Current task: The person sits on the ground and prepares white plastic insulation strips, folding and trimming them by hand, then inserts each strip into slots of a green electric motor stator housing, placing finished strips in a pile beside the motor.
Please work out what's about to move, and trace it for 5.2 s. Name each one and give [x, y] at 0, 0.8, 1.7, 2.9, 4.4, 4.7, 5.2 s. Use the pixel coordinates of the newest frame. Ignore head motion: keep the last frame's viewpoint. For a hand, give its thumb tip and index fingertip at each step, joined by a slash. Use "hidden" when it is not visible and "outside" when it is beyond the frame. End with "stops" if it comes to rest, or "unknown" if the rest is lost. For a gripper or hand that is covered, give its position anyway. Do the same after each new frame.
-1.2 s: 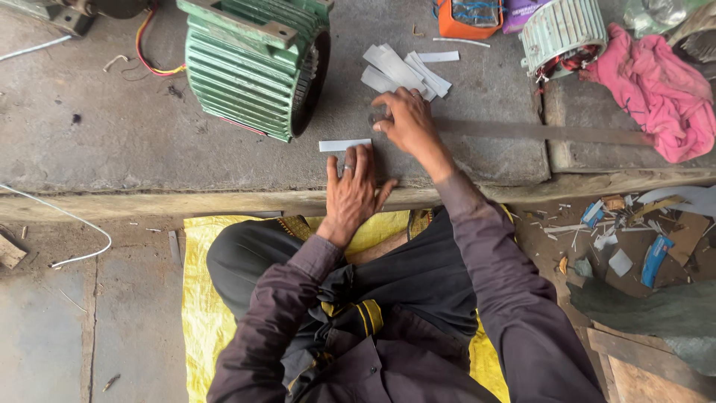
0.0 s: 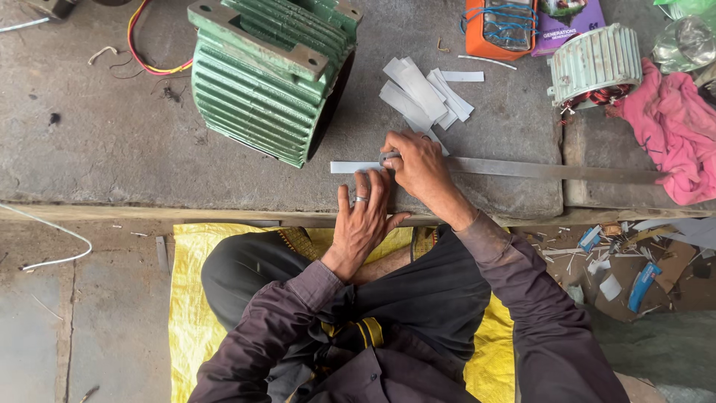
white insulation strip: [357, 167] [358, 167] [359, 164] [338, 146] stops
white insulation strip: [462, 76] [462, 76] [462, 76] [459, 67] [390, 188] stops
left hand: [408, 214]/[380, 171] [403, 215]/[374, 170] [407, 205]/[375, 163] [393, 186]/[365, 143] [389, 162]/[389, 154] [390, 167]/[388, 157] [387, 168]/[386, 159]
right hand: [386, 162]/[390, 153] [386, 161]/[387, 152] [393, 160]/[395, 152] [475, 55]/[487, 54] [397, 162]/[397, 157] stops

